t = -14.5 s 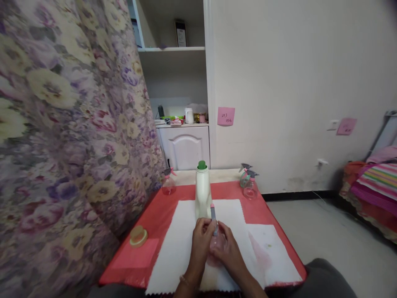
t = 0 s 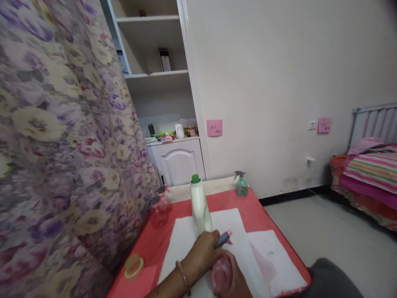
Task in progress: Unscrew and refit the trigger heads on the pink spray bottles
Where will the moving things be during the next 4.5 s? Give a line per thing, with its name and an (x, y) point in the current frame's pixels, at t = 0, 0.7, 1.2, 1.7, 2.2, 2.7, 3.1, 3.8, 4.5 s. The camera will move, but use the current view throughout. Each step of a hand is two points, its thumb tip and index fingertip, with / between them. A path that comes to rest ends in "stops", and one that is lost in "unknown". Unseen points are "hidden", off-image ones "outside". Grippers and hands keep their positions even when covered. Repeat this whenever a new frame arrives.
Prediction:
grey and pink trigger head: (223, 239) (224, 244) (221, 241) (221, 244) (219, 242) (216, 234) (205, 231) (197, 230) (163, 233)
left hand: (222, 252)/(225, 243) (221, 250)/(223, 251) (220, 255)/(222, 242) (220, 253)/(223, 243) (219, 254)/(222, 245) (222, 249)/(217, 241) (211, 240)/(208, 231) (204, 238)/(201, 229) (171, 236)/(168, 227)
right hand: (219, 272)/(221, 250) (221, 288)/(225, 249) (220, 287)/(223, 250) (220, 285)/(223, 250) (219, 287)/(222, 251) (218, 288)/(222, 251) (218, 282)/(221, 251) stops

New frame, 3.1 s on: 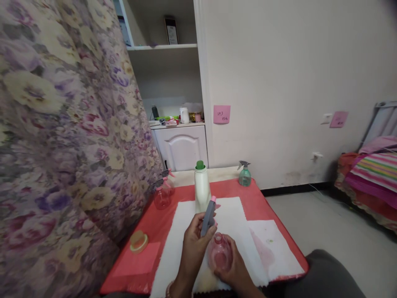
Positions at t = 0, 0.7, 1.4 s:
grey and pink trigger head: (209, 217) (202, 216) (167, 216)
left hand: (216, 226)/(212, 217) (210, 224)/(207, 215) (176, 219)/(172, 210)

